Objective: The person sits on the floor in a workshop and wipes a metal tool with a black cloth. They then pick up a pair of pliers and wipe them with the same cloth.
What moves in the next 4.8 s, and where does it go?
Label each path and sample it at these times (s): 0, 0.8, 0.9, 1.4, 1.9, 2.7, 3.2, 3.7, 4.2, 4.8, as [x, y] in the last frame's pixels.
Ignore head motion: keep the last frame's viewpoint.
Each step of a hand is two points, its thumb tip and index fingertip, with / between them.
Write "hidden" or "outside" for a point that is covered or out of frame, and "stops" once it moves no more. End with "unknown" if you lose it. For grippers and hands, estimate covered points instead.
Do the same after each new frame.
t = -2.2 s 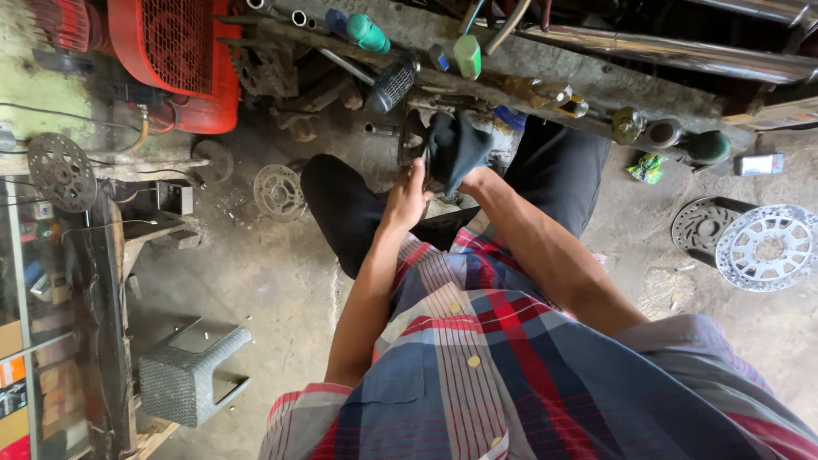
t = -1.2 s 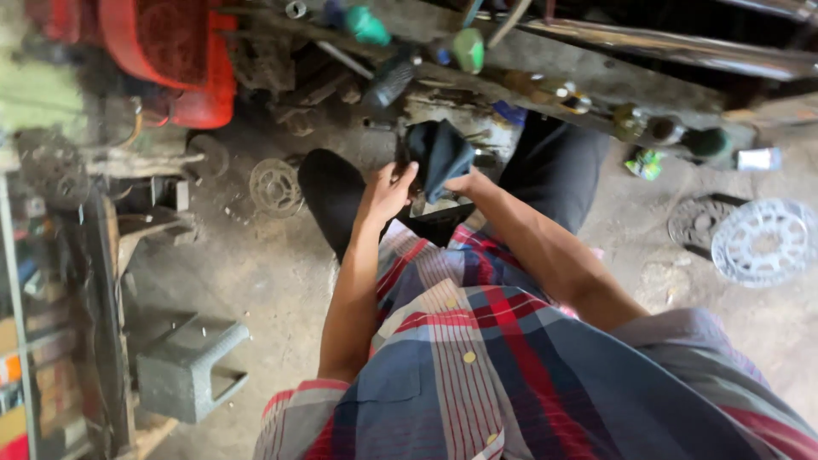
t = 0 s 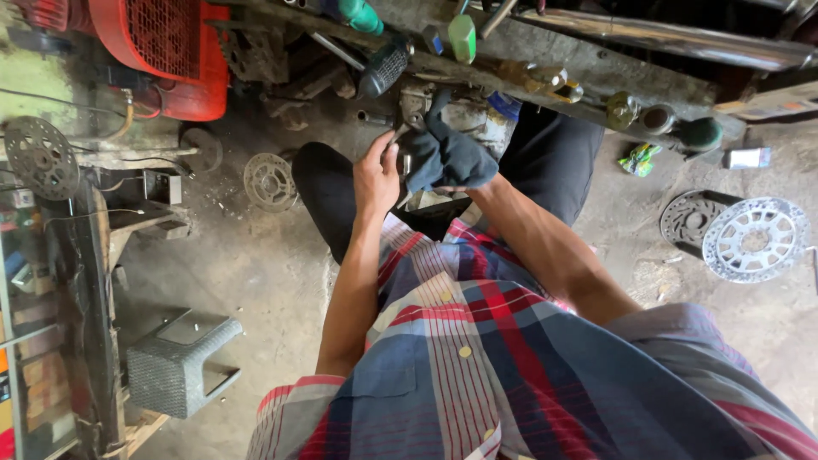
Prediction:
black cloth: [445, 156] [454, 160] [454, 160] [459, 159] [455, 151] [453, 153] [460, 142] [461, 156] [448, 153] [444, 159]
grey metal pliers: [404, 151] [398, 159] [399, 154] [407, 163] [412, 162] [412, 163] [416, 168] [421, 172] [413, 147] [397, 144]
left hand: [393, 144]/[391, 132] [400, 149]/[406, 162] [398, 149]/[406, 160] [399, 159]/[404, 172] [394, 156]/[404, 175] [402, 159]/[411, 177] [408, 167]/[413, 176] [415, 162]/[428, 178] [402, 151]/[408, 171] [387, 149]/[392, 165]
right hand: [424, 135]/[413, 135] [415, 146]/[412, 148] [415, 148]/[413, 150] [420, 144]/[417, 147] [425, 143]/[423, 146] [425, 149]/[418, 144] [433, 136]/[430, 129] [423, 155]/[418, 151] [410, 149]/[417, 124] [414, 129]/[411, 142]

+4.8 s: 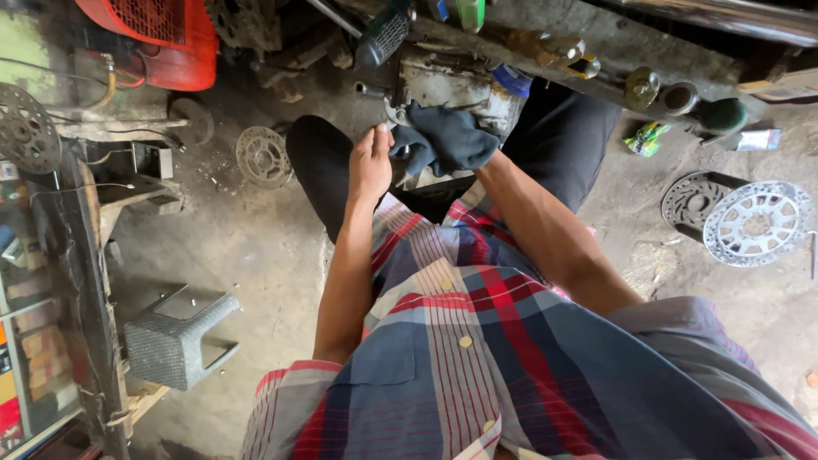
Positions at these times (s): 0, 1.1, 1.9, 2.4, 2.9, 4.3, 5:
grey metal pliers: [394, 121] [414, 117] [405, 141] [400, 152] [398, 154] [404, 169] outside
left hand: [384, 127]/[389, 144] [400, 134]/[420, 146] [395, 140]/[397, 141] [381, 100]/[393, 112] [359, 95]/[378, 112] [406, 185]/[403, 209] outside
right hand: [412, 106]/[409, 119] [427, 109]/[430, 80] [410, 63]/[434, 49] [386, 86]/[398, 80] [417, 142]/[415, 143] [429, 123]/[442, 133] [423, 138]/[430, 148]

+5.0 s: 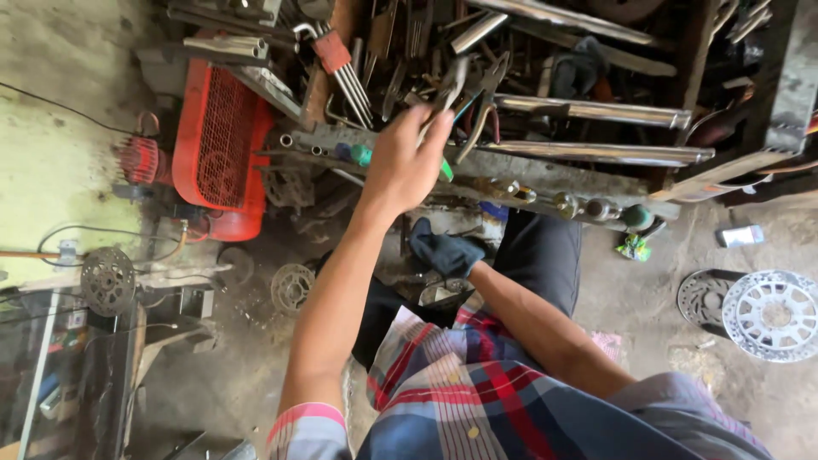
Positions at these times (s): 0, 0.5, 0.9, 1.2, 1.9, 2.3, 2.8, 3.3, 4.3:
black cloth: [444, 250] [443, 253] [433, 247] [441, 245] [430, 246] [421, 256] [424, 252] [435, 256] [439, 251]
grey metal pliers: [447, 96] [484, 72] [457, 90] stops
left hand: [442, 115]/[438, 135] [495, 86]/[471, 96] [472, 83]/[441, 70] [417, 296]/[416, 284] [418, 322]/[417, 313] [441, 317]/[430, 311] [439, 328]/[435, 324] [428, 302]/[423, 300] [434, 284]/[425, 290]
right hand: [415, 246]/[423, 254] [433, 226]/[421, 230] [413, 238]/[409, 236] [417, 261]/[422, 247] [407, 263]/[407, 256] [405, 265]/[394, 274] [407, 263]/[399, 269] [415, 259]/[407, 262] [417, 265]/[414, 258]

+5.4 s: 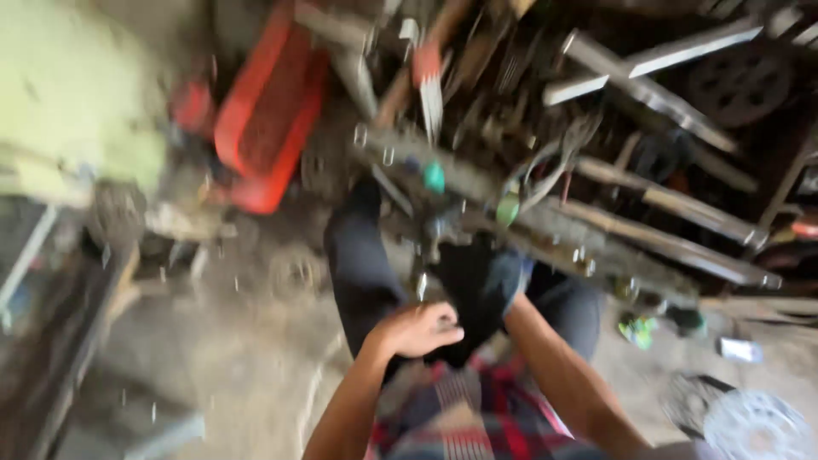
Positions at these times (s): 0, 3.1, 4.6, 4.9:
black cloth: [479, 284] [457, 262] [471, 271] [465, 269]
right hand: [445, 214]/[452, 207] [430, 245]/[442, 241] [438, 248]/[445, 238] [446, 259]/[456, 243]

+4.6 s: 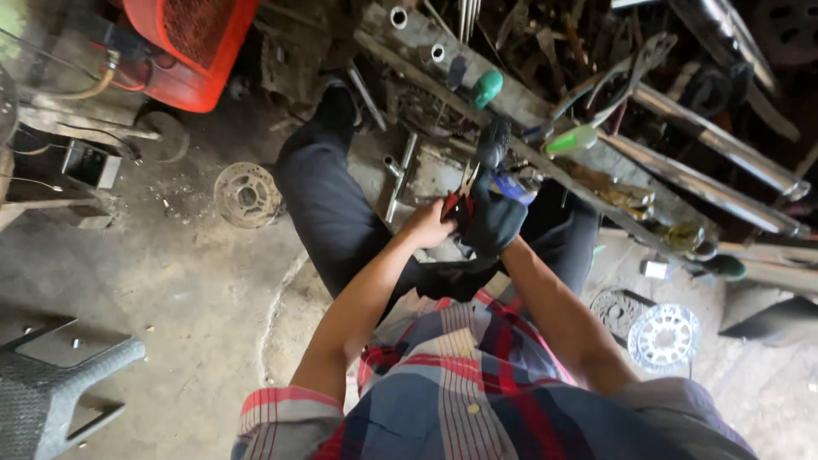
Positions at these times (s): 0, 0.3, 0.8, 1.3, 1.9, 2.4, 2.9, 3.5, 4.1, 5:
black cloth: [491, 217] [483, 214] [488, 210] [477, 200] [484, 210] [488, 209] [478, 208] [475, 200] [475, 209] [497, 200]
red-handled long-nose pliers: [461, 198] [463, 183] [467, 178] [462, 175] [465, 172] [466, 168] [459, 164] [447, 157] [441, 163] [451, 188]
left hand: [456, 220]/[445, 202] [450, 186]/[443, 197] [457, 183]/[450, 192] [454, 184]/[445, 191] [450, 178]/[445, 182] [453, 176]/[449, 181] [445, 170]/[442, 177] [433, 162]/[435, 167] [449, 174]/[443, 182] [431, 198]/[443, 201]
right hand: [455, 190]/[462, 178] [462, 203]/[474, 184] [471, 190]/[473, 189] [463, 185]/[467, 181] [464, 184]/[469, 184] [471, 180]/[461, 178] [473, 177]/[462, 181] [462, 196]/[455, 184] [455, 205]/[457, 200] [466, 204]/[467, 189]

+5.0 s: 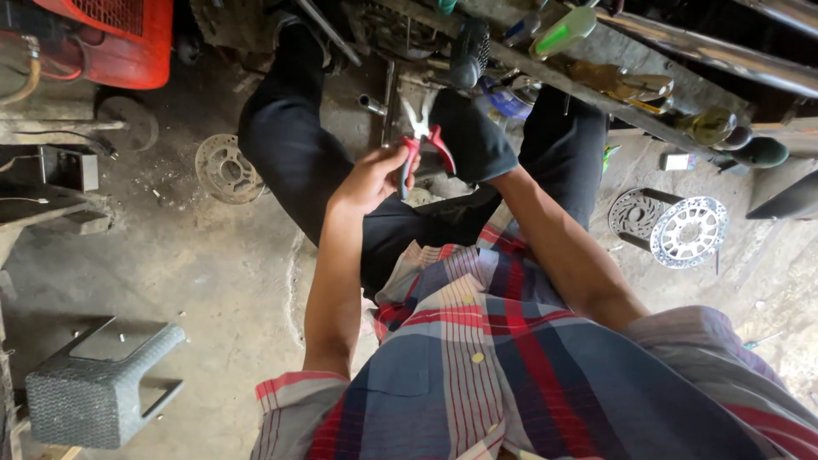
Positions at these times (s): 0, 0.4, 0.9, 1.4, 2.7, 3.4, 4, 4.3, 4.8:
black cloth: [474, 135] [453, 145] [451, 130] [452, 161] [444, 159] [458, 124] [446, 133] [450, 139] [444, 132]
red-handled long-nose pliers: [421, 132] [421, 132] [423, 134] [435, 131] [415, 97] [425, 107] [419, 101] [401, 81] [400, 101]
left hand: [400, 148]/[415, 148] [409, 144]/[421, 150] [415, 145]/[424, 153] [414, 141]/[418, 149] [396, 114]/[408, 127] [409, 117]/[418, 129] [400, 111]/[414, 120] [382, 101]/[396, 108] [396, 106]/[404, 119]
right hand: [441, 147]/[438, 130] [437, 155]/[433, 138] [435, 146]/[436, 135] [459, 125]/[447, 132] [447, 132]/[434, 138] [448, 129]/[449, 115] [453, 97]/[438, 99] [454, 112]/[438, 116] [442, 113]/[436, 120]

